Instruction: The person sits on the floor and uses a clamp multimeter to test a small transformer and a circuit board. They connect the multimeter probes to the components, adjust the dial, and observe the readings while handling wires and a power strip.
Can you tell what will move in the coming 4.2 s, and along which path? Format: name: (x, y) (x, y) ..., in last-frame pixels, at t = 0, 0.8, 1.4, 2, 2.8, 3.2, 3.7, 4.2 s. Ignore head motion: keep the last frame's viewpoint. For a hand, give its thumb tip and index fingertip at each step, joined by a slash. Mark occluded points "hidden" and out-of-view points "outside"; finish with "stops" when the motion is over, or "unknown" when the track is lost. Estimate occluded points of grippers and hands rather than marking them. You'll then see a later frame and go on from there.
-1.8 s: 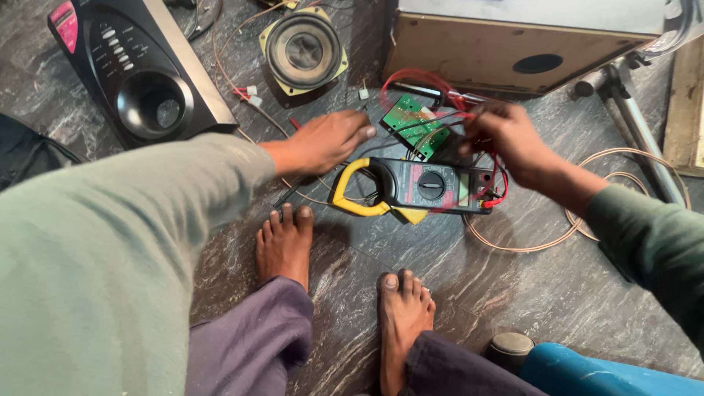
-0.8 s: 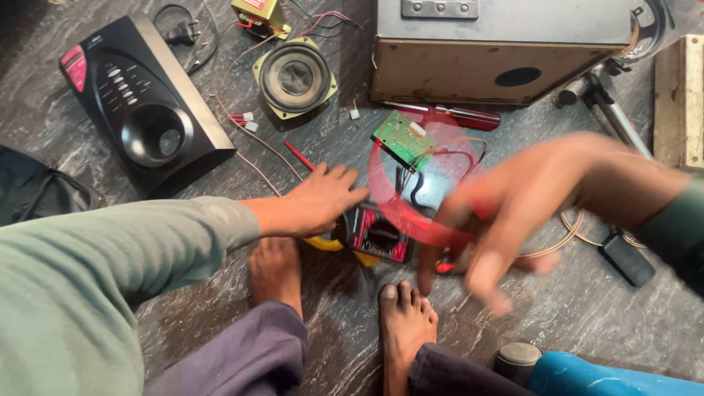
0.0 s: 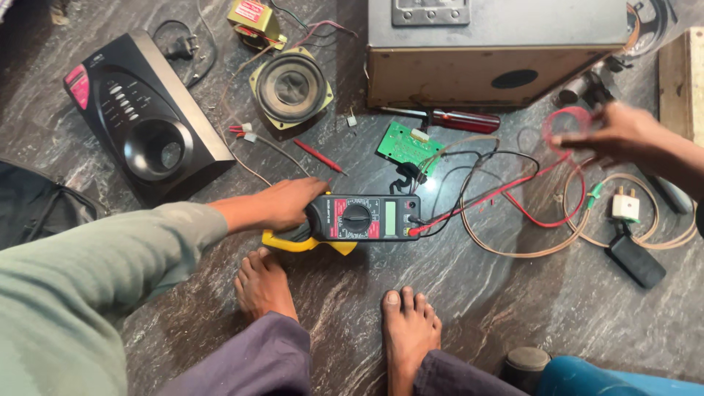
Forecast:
clamp multimeter with yellow jaws: (343, 219) (345, 230) (262, 232) (262, 228) (322, 204) stops
red test lead with probe: (556, 160) (523, 206) (519, 145) (565, 136) (520, 154) (519, 133) (561, 130) (449, 256)
black test lead with probe: (500, 160) (464, 211) (477, 162) (543, 70) (485, 69) (429, 58) (479, 139) (396, 237)
left hand: (308, 214)/(327, 191) (306, 226)/(320, 209) (226, 227)/(248, 210) (228, 218)/(247, 197) (311, 151)/(311, 140) (415, 88)/(437, 129) (423, 63)/(434, 145) (491, 123)/(496, 150)
right hand: (400, 311)/(403, 299) (454, 231)/(458, 214) (399, 294)/(406, 289) (397, 292)/(409, 285) (389, 296)/(400, 283) (435, 59)/(458, 85) (466, 116)/(481, 113) (400, 260)/(388, 219)

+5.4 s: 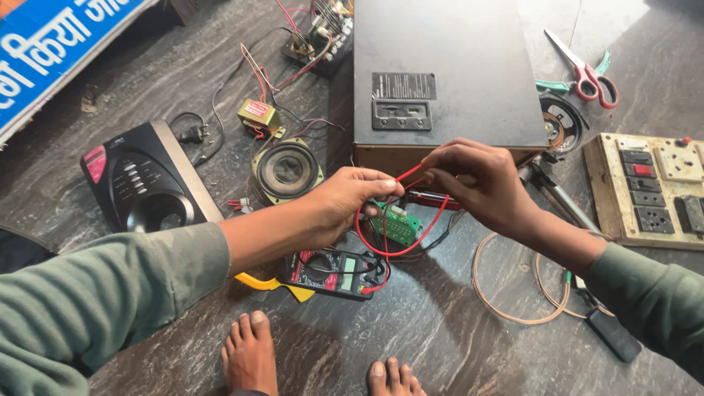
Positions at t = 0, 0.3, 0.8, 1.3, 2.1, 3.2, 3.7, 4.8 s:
red test lead with probe: (407, 176) (404, 179) (409, 179) (407, 180) (428, 179) (512, 302) (504, 350) (480, 386)
white plug with copper-coloured cord: hidden hidden hidden hidden hidden (575, 295) (601, 265) (663, 238)
left hand: (394, 186)/(400, 195) (393, 188)/(398, 196) (397, 190)/(401, 198) (396, 190)/(401, 199) (418, 195)/(419, 209) (503, 302)/(490, 305) (488, 349)/(478, 359) (464, 381)/(436, 376)
right hand: (430, 176)/(427, 166) (428, 173)/(423, 169) (433, 156)/(433, 182) (430, 176)/(423, 174) (457, 138)/(455, 155) (575, 311)/(610, 324) (595, 280)/(611, 287) (664, 242)/(674, 236)

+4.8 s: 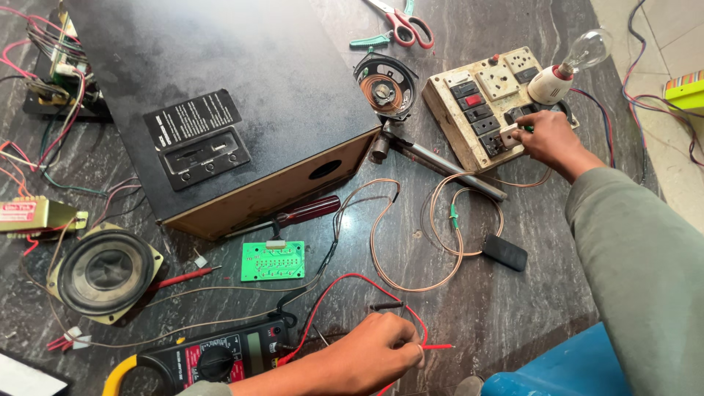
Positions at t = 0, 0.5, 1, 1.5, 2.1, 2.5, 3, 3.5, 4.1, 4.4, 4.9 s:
red test lead with probe: (429, 348) (429, 340) (416, 317) (409, 314) (409, 309) (408, 308) (408, 314) (410, 319) (320, 274) (317, 233) (341, 250)
black test lead with probe: (385, 306) (385, 306) (385, 306) (385, 306) (385, 306) (385, 306) (385, 306) (385, 306) (385, 306) (385, 306) (314, 373)
small green and beige circuit board: (273, 261) (273, 261) (273, 261) (273, 261) (275, 258) (275, 252) (304, 237) (326, 212) (323, 218) (308, 233) (308, 233)
left hand: (415, 353)/(392, 360) (413, 344)/(399, 355) (406, 325)/(399, 327) (396, 325)/(396, 323) (398, 321)/(397, 319) (396, 320)/(396, 318) (395, 325)/(395, 323) (397, 330)/(394, 330) (310, 235)/(317, 236) (320, 244)/(332, 252) (353, 271)/(342, 272)
right hand: (514, 135)/(518, 125) (499, 131)/(502, 119) (494, 137)/(504, 129) (350, 230)/(352, 204) (325, 248)/(329, 206) (324, 244)/(332, 229) (360, 222)/(361, 213) (347, 223)/(343, 235) (349, 220)/(347, 234) (315, 238)/(322, 255) (336, 234)/(329, 249)

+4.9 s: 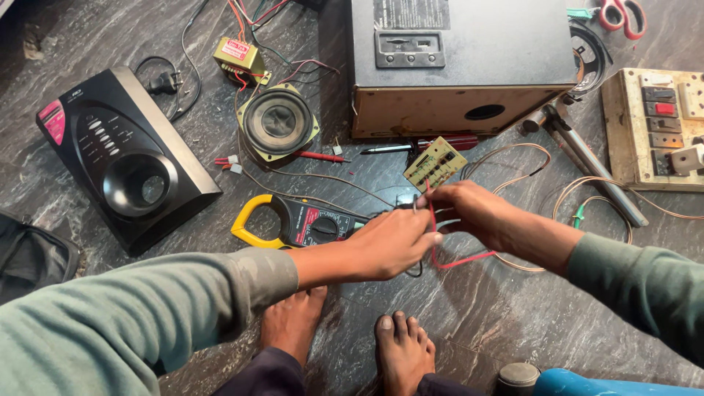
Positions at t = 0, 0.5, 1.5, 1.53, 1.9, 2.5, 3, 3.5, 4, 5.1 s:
clamp multimeter with yellow jaws: (312, 225) (312, 225) (324, 223) (323, 223) (326, 222) (332, 225) (344, 219) (345, 201) (348, 201) (350, 197)
red test lead with probe: (430, 209) (434, 182) (431, 196) (433, 198) (373, 181) (370, 209) (381, 207) (373, 197) (373, 194) (370, 188)
black test lead with probe: (416, 264) (417, 215) (425, 200) (425, 196) (358, 187) (359, 217) (369, 219) (365, 198) (363, 193) (363, 190)
left hand: (436, 230)/(421, 229) (444, 230)/(436, 238) (318, 223)/(331, 193) (318, 224)/(332, 193) (315, 237)/(338, 196) (352, 238)/(357, 196) (333, 242)/(364, 189) (338, 223)/(362, 163) (337, 223)/(354, 165) (339, 220)/(353, 165)
right hand: (432, 193)/(418, 204) (420, 182)/(416, 191) (432, 201)/(441, 198) (433, 194)/(442, 190) (372, 202)/(371, 184) (363, 235)/(376, 225) (379, 227)/(384, 215) (379, 203)/(379, 194) (370, 203)/(387, 199) (374, 204)/(376, 192)

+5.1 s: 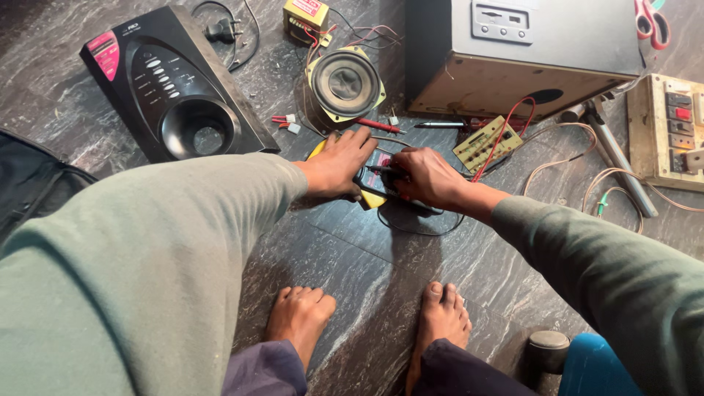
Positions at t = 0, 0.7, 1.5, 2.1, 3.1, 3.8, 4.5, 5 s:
red test lead with probe: (394, 168) (495, 142) (536, 150) (538, 161) (521, 162) (433, 207) (431, 212) (432, 215)
black test lead with probe: (385, 169) (415, 183) (499, 157) (495, 168) (465, 143) (416, 153) (414, 165) (413, 168)
small green and beige circuit board: (487, 146) (487, 146) (487, 146) (487, 146) (487, 146) (467, 154) (448, 164) (450, 163)
left hand: (356, 198)/(376, 144) (356, 198)/(379, 145) (379, 181)/(384, 149) (432, 165)/(429, 163) (463, 198)/(467, 196) (423, 178)/(419, 187) (422, 188)/(418, 202) (420, 192)/(416, 206)
right hand: (397, 184)/(398, 172) (404, 180)/(388, 179) (501, 170)/(503, 171) (496, 180)/(493, 190) (459, 152)/(459, 170) (491, 152)/(492, 146) (474, 175)/(475, 180) (481, 175)/(484, 175)

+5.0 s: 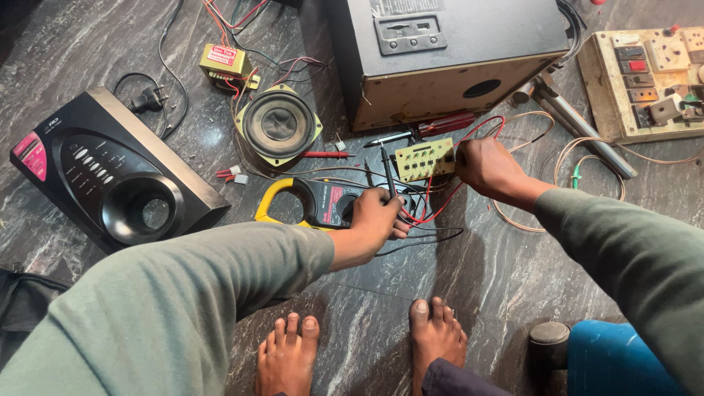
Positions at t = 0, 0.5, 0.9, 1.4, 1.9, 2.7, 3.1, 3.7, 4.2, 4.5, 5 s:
red test lead with probe: (418, 217) (426, 216) (436, 221) (427, 168) (423, 184) (414, 192) (415, 192) (442, 194) (422, 204) (403, 187) (410, 186)
black test lead with probe: (388, 174) (409, 167) (423, 169) (432, 188) (465, 171) (430, 138) (442, 135) (446, 148) (436, 144) (441, 127) (454, 141)
small green and beige circuit board: (425, 160) (429, 155) (433, 151) (428, 147) (430, 147) (431, 142) (427, 144) (427, 147) (410, 148) stops
left hand: (401, 197)/(401, 211) (414, 193)/(413, 201) (425, 199)/(423, 206) (431, 164)/(431, 184) (419, 166)/(422, 172) (416, 162)/(412, 168) (421, 178)/(414, 166) (431, 197)/(417, 172) (426, 192)/(419, 180) (407, 190)/(403, 171) (414, 190)/(408, 175)
right hand: (458, 164)/(463, 163) (440, 175)/(437, 148) (426, 190)/(423, 171) (436, 178)/(438, 163) (446, 161)/(451, 151) (426, 173)/(425, 162) (429, 167)/(429, 162) (436, 181)/(436, 172) (425, 182)/(430, 167) (420, 159)/(422, 144) (438, 113)/(443, 125)

